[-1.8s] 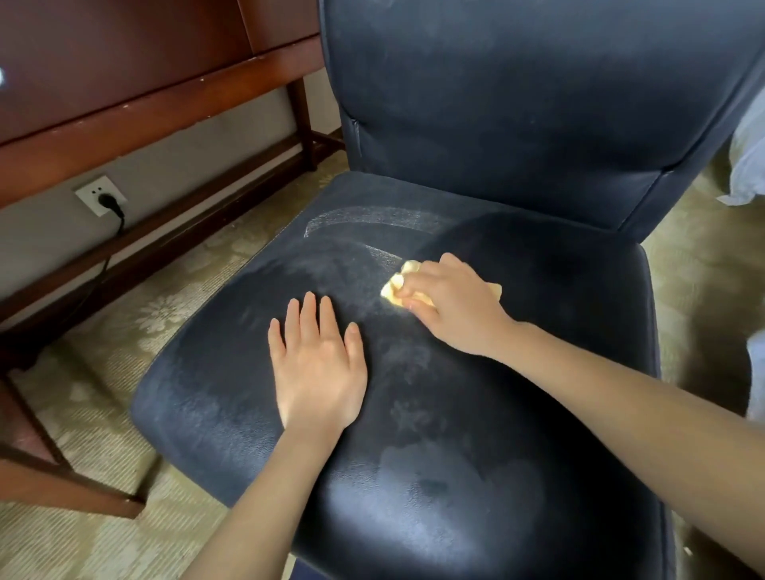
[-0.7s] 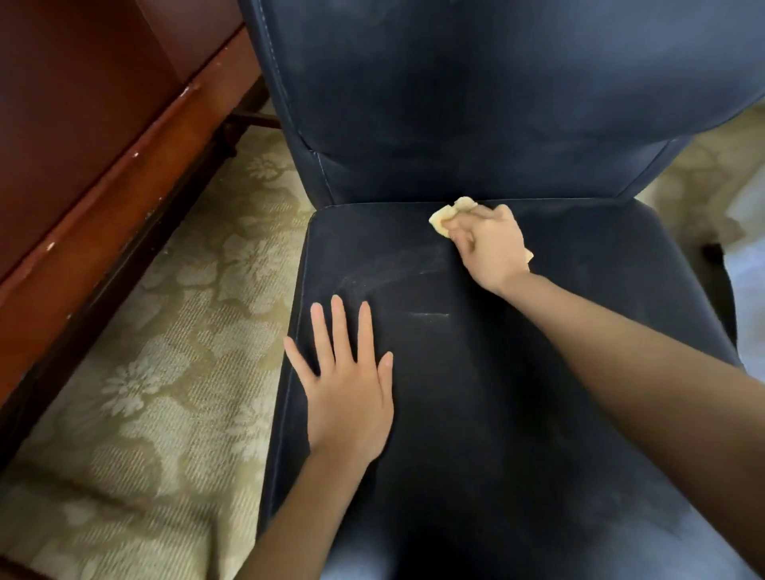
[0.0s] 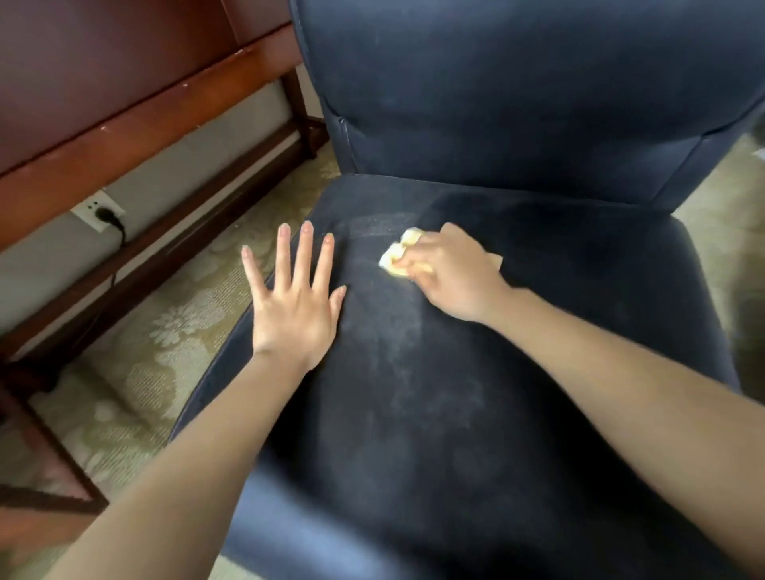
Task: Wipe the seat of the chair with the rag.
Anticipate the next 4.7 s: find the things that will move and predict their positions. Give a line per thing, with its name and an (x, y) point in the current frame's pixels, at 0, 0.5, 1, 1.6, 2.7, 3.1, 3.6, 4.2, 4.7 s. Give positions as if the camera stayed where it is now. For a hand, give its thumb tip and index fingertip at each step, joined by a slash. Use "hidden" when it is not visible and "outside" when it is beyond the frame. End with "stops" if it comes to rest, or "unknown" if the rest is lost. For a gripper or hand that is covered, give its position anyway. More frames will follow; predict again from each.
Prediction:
yellow rag: (421, 256) (567, 508) (631, 298) (538, 286) (535, 224) (455, 260) (497, 441) (384, 277) (532, 458)
black leather chair: (484, 251) (513, 284) (511, 296) (506, 296) (484, 278) (464, 254) (458, 274) (442, 282) (439, 303)
left hand: (336, 283)/(317, 232) (400, 376)/(369, 321) (408, 387)/(374, 333) (401, 389)/(370, 336) (355, 380)/(311, 329) (313, 388)/(266, 348) (320, 392)/(268, 348) (318, 387)/(272, 344) (327, 391)/(287, 353)
right hand: (416, 259)/(401, 272) (589, 557)/(572, 571) (635, 309)/(605, 299) (540, 285)/(509, 288) (545, 224)/(521, 227) (458, 274)/(440, 274) (514, 478)/(492, 489) (374, 285)/(356, 274) (542, 479)/(504, 470)

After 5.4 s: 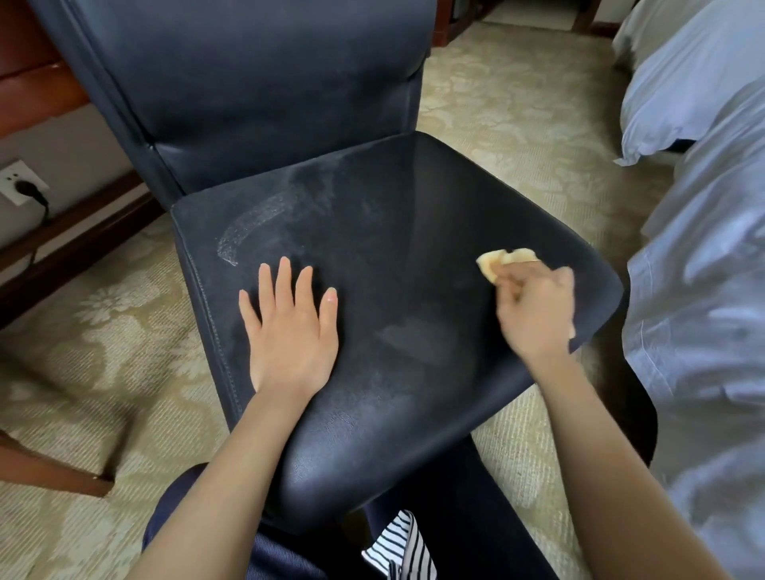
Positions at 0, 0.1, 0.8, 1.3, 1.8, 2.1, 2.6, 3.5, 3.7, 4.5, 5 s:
yellow rag: (512, 270) (483, 286) (518, 275) (454, 212) (329, 267) (345, 243) (334, 161) (370, 247) (356, 250) (263, 220) (246, 222)
black leather chair: (335, 221) (334, 221) (329, 218) (314, 220) (305, 212) (306, 210) (313, 200) (314, 198) (314, 202) (315, 187) (338, 188)
left hand: (325, 292)/(300, 264) (331, 295)/(305, 266) (331, 294)/(310, 262) (335, 299)/(308, 256) (286, 289)/(255, 252) (282, 289)/(245, 251) (283, 290)/(247, 254) (289, 289)/(242, 253) (287, 288)/(241, 253) (243, 281)/(195, 246) (206, 279)/(182, 252)
right hand: (512, 279)/(500, 271) (475, 300)/(461, 296) (521, 288)/(502, 282) (444, 214)/(433, 200) (308, 263)/(287, 249) (363, 200)/(350, 197) (282, 77)/(238, 70) (344, 189)/(324, 160) (348, 259)/(340, 226) (265, 227)/(263, 226) (255, 240)/(238, 234)

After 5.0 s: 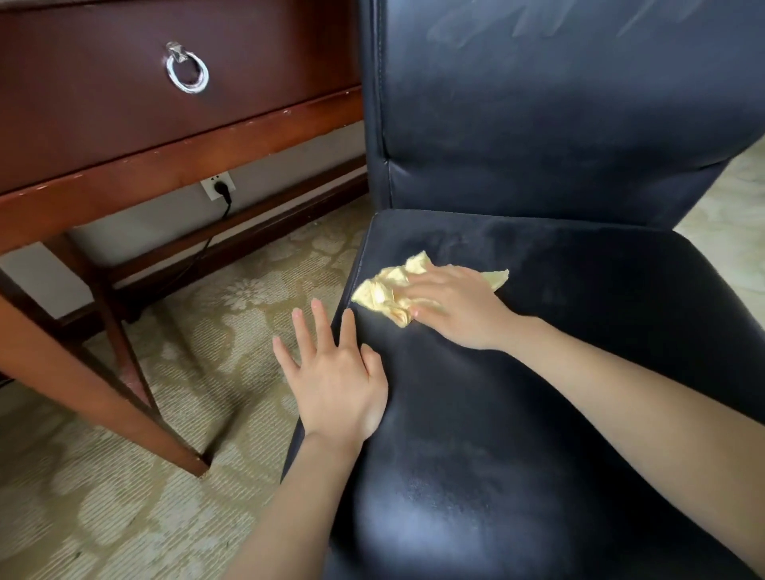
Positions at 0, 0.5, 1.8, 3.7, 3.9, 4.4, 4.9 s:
yellow rag: (412, 289) (426, 314) (439, 320) (527, 337) (540, 282) (487, 228) (513, 314)
black leather chair: (526, 275) (528, 270) (521, 275) (507, 272) (501, 269) (492, 263) (496, 265)
left hand: (359, 341)/(342, 303) (350, 331)/(335, 298) (334, 321)/(345, 304) (380, 300)/(355, 267) (377, 275)/(344, 255) (372, 281)/(344, 258) (370, 284)/(344, 260)
right hand: (411, 305)/(395, 292) (436, 322)/(424, 313) (443, 345)/(422, 335) (534, 363)/(498, 343) (538, 305)/(524, 299) (476, 234)/(475, 246) (508, 340)/(490, 335)

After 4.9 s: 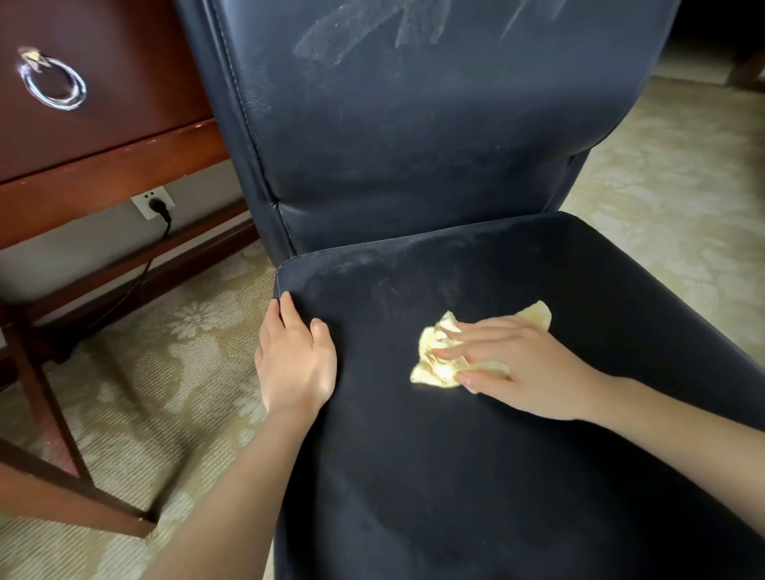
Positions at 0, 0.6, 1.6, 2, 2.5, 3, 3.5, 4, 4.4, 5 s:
yellow rag: (466, 347) (492, 236) (389, 245) (509, 229) (506, 250) (455, 323) (420, 246) (388, 344) (359, 301) (310, 260)
black leather chair: (448, 287) (444, 279) (448, 281) (451, 274) (451, 281) (454, 281) (447, 280) (444, 281) (434, 278) (421, 273)
left hand: (310, 318)/(281, 290) (310, 319)/(282, 289) (301, 324)/(268, 286) (303, 322)/(274, 284) (306, 315)/(278, 279) (303, 317)/(279, 283) (297, 315)/(278, 281) (289, 301)/(274, 281) (284, 304)/(261, 278) (283, 316)/(253, 274)
right hand: (464, 373)/(445, 368) (477, 238)/(480, 256) (385, 255)/(393, 271) (496, 231)/(501, 251) (498, 259)/(504, 277) (454, 335)/(466, 352) (407, 252)/(407, 260) (386, 370)/(385, 381) (356, 308)/(367, 320) (284, 279)/(289, 292)

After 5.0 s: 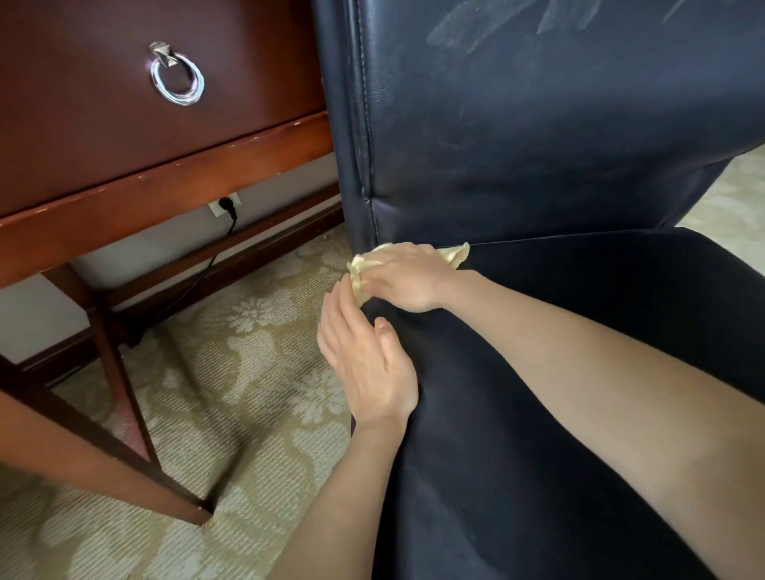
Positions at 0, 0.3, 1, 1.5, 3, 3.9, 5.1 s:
yellow rag: (392, 265) (412, 300) (525, 266) (430, 251) (685, 266) outside outside
black leather chair: (532, 287) (543, 292) (541, 297) (540, 295) (583, 289) (631, 334) (665, 384)
left hand: (374, 324)/(342, 278) (378, 317)/(349, 277) (390, 311)/(365, 281) (395, 312)/(371, 282) (417, 289)/(413, 268) (642, 522)/(587, 420) outside/(603, 444)
right hand: (366, 284)/(368, 297) (384, 329)/(372, 331) (511, 270)/(507, 270) (415, 251)/(418, 257) (658, 263)/(643, 259) outside outside

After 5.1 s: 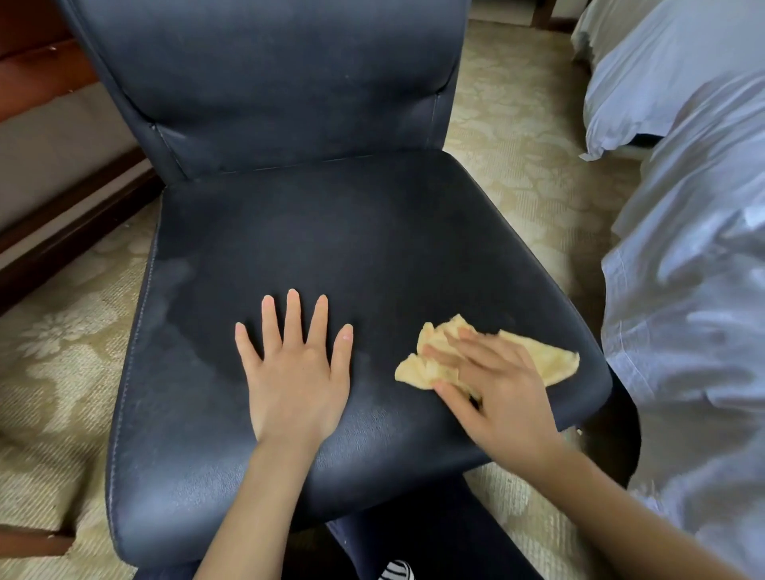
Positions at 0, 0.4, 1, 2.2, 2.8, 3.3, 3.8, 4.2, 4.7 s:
yellow rag: (472, 355) (536, 306) (507, 259) (468, 238) (357, 421) (226, 266) (170, 311) (280, 437) (229, 302)
black leather chair: (323, 227) (316, 225) (307, 236) (302, 248) (312, 242) (278, 243) (266, 248) (280, 246) (282, 242)
left hand: (343, 332)/(319, 285) (344, 330)/(321, 289) (352, 334)/(325, 290) (324, 330)/(317, 303) (137, 380)/(111, 356) (76, 418)/(92, 383) (43, 437)/(75, 390) (41, 440)/(74, 392) (55, 433)/(83, 390)
right hand: (440, 378)/(431, 352) (521, 312)/(525, 303) (489, 266)/(500, 281) (446, 235)/(452, 249) (334, 463)/(328, 445) (205, 271)/(226, 283) (149, 330)/(177, 336) (270, 512)/(244, 517) (216, 312)/(220, 315)

